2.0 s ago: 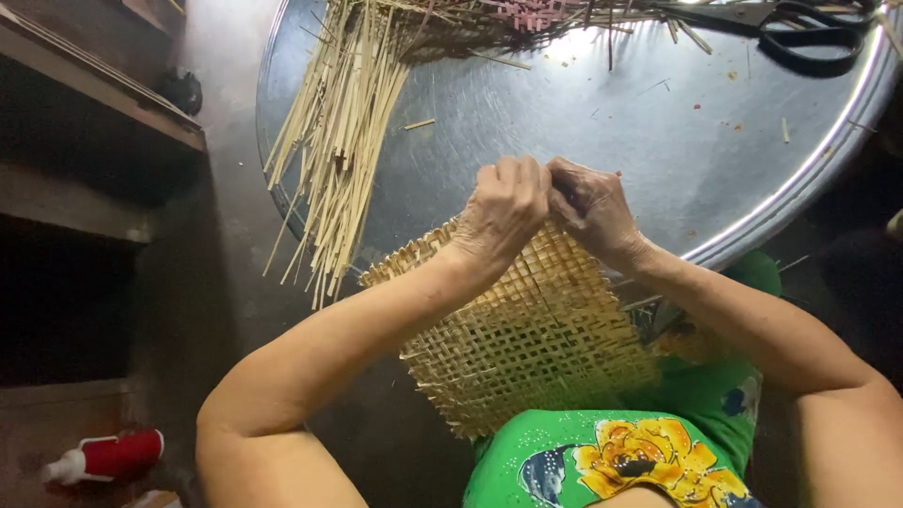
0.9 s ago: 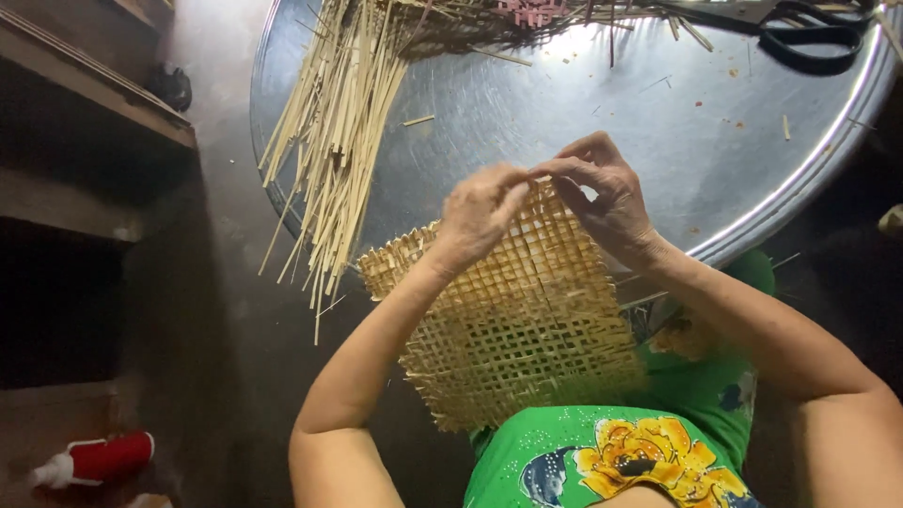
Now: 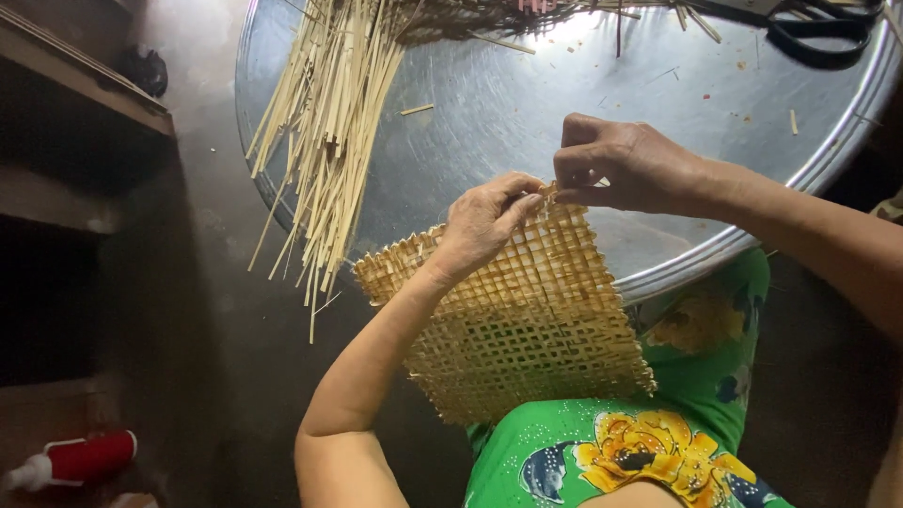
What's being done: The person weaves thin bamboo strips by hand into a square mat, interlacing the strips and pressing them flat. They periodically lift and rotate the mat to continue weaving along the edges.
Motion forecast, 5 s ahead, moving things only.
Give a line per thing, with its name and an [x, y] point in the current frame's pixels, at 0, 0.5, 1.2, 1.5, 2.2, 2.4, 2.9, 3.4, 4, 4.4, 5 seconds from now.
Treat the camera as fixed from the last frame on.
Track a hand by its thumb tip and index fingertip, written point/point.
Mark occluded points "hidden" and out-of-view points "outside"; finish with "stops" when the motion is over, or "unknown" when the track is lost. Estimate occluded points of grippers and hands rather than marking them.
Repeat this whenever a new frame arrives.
square woven bamboo mat: [505, 310] [503, 311] [505, 312] [505, 310] [211, 201] [435, 166] [465, 182] [461, 181] [513, 259] [506, 275] [502, 278]
left hand: [537, 197]/[546, 188] [534, 198]/[541, 190] [540, 207]/[547, 197] [545, 205]/[550, 195] [617, 28]/[623, 17] [611, 154]/[608, 180] [547, 241]/[541, 240] [602, 186]/[594, 178] [599, 138]/[596, 139] [592, 152]/[586, 156] [587, 156]/[581, 159]
right hand: [563, 197]/[566, 187] [567, 184]/[555, 182] [555, 195]/[556, 200] [564, 184]/[554, 184] [688, 65]/outside [668, 94]/[623, 72] [613, 223]/[609, 209] [595, 222]/[602, 192] [621, 141]/[626, 135] [602, 150]/[614, 157] [610, 155]/[617, 160]

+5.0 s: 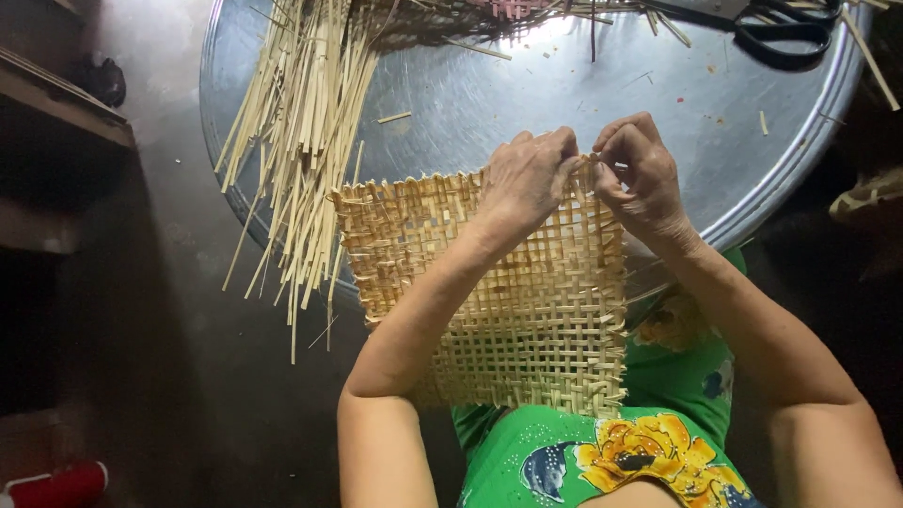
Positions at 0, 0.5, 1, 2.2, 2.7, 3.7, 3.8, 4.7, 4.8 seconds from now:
square woven bamboo mat: [494, 288] [489, 293] [485, 297] [482, 300] [484, 302] [481, 309] stops
left hand: [575, 162]/[569, 165] [567, 163]/[563, 172] [560, 173]/[550, 179] [542, 181]/[541, 177] [533, 198]/[547, 204] [545, 216]/[542, 209] [537, 210]/[538, 204] [549, 221]/[538, 213] [547, 220]/[538, 214]
right hand: [597, 160]/[605, 165] [578, 170]/[589, 170] [581, 163]/[559, 187] [580, 174]/[569, 191] [578, 173]/[573, 200] [569, 181]/[564, 207] [569, 180]/[558, 202] stops

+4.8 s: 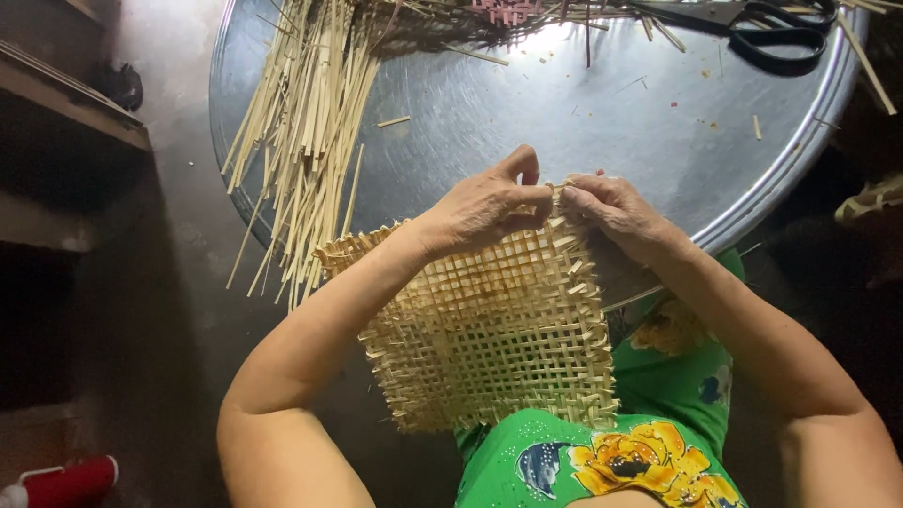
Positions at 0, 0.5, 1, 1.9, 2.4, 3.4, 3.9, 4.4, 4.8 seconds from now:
left hand: [543, 225]/[534, 219] [539, 222]/[539, 218] [545, 219]/[541, 218] [538, 216]/[538, 210] [533, 221]/[544, 181] [526, 224]/[560, 184] [534, 218]/[558, 176] stops
right hand: [568, 189]/[552, 203] [569, 190]/[549, 198] [565, 188]/[543, 195] [565, 191]/[550, 205] [561, 193]/[552, 212] [554, 196]/[538, 207] [562, 195]/[549, 210] [562, 195]/[555, 215] [564, 192]/[564, 218]

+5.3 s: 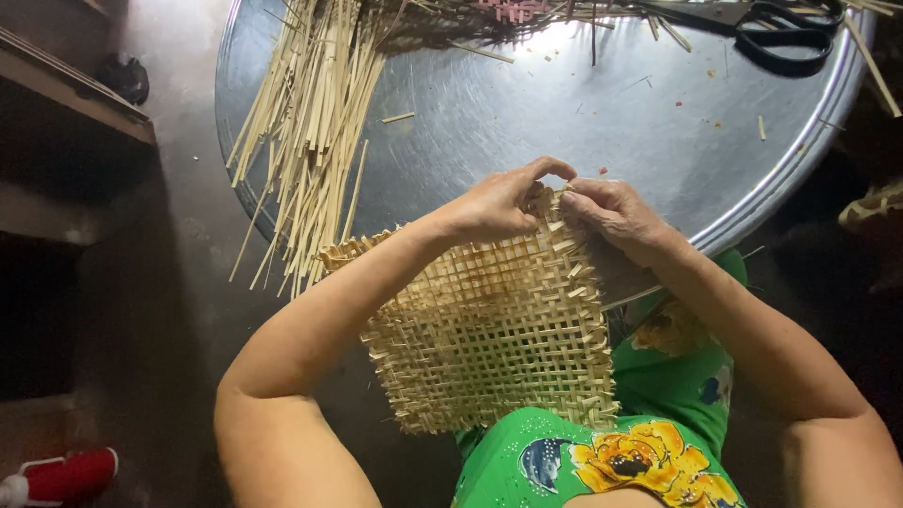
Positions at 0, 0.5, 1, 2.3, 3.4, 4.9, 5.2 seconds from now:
left hand: [527, 218]/[576, 172] [539, 208]/[542, 222] [546, 212]/[542, 212] [530, 208]/[543, 212] [551, 222]/[557, 190] [533, 219]/[540, 188] [529, 219]/[536, 189]
right hand: [567, 196]/[559, 214] [570, 190]/[568, 216] [571, 190]/[570, 217] [560, 193]/[550, 208] [566, 195]/[562, 215] [543, 240]/[544, 235] [551, 237]/[550, 230]

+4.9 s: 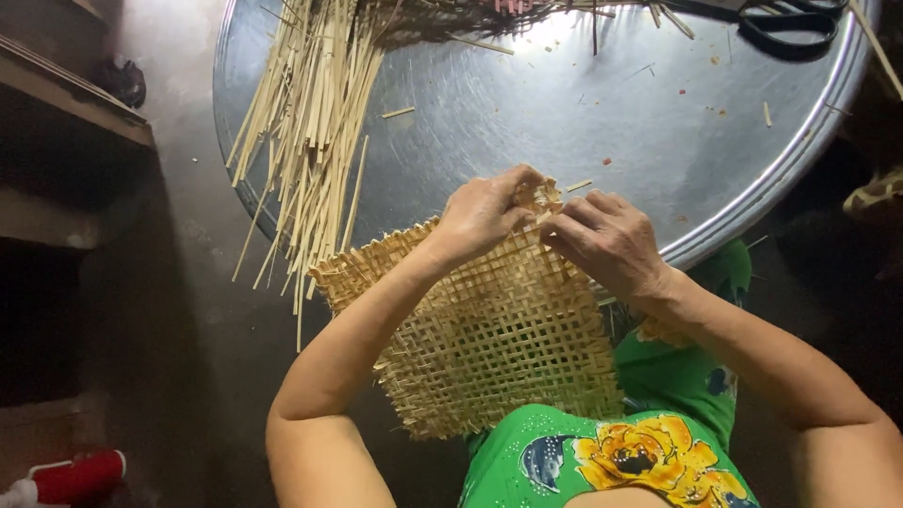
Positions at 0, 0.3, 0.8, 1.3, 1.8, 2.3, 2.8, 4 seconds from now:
square woven bamboo mat: [483, 315] [480, 314] [483, 310] [484, 308] [445, 243] [449, 265] stops
left hand: [535, 214]/[540, 183] [531, 214]/[536, 184] [532, 218]/[535, 186] [533, 217]/[543, 175] [430, 113]/[423, 74] [508, 211]/[513, 148] [515, 209]/[515, 157] [565, 240]/[562, 220]
right hand: [545, 234]/[545, 230] [553, 231]/[552, 224] [558, 239]/[565, 236] [562, 236]/[565, 240] [588, 184]/[560, 176] [582, 189]/[571, 181] [581, 213]/[576, 209] [571, 210]/[576, 205]

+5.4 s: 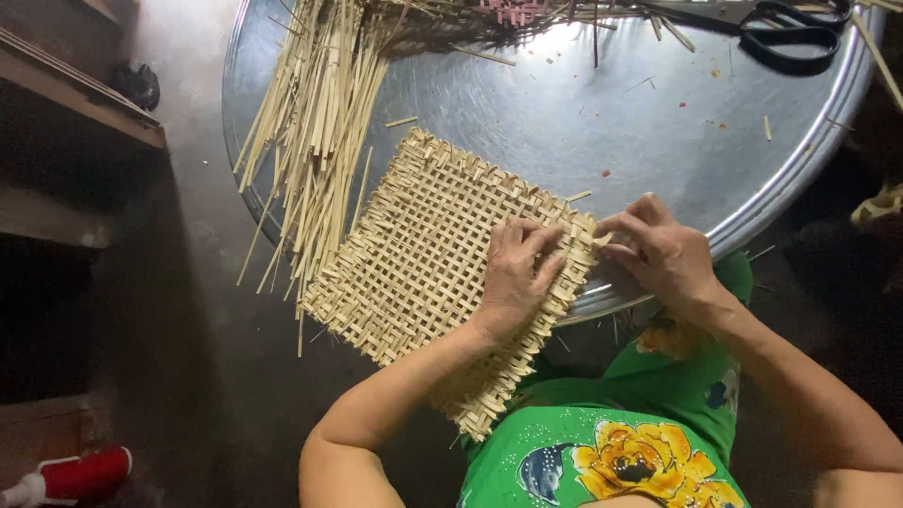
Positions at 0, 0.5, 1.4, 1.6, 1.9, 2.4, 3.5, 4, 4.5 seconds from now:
left hand: [566, 257]/[562, 228] [564, 255]/[563, 231] [563, 242]/[566, 230] stops
right hand: [605, 250]/[597, 232] [597, 265]/[583, 243] [592, 240]/[588, 231] [577, 230]/[581, 226] [574, 225]/[584, 225] [572, 233]/[577, 222] [570, 230]/[581, 223] [591, 244]/[586, 239] [586, 264]/[588, 248]

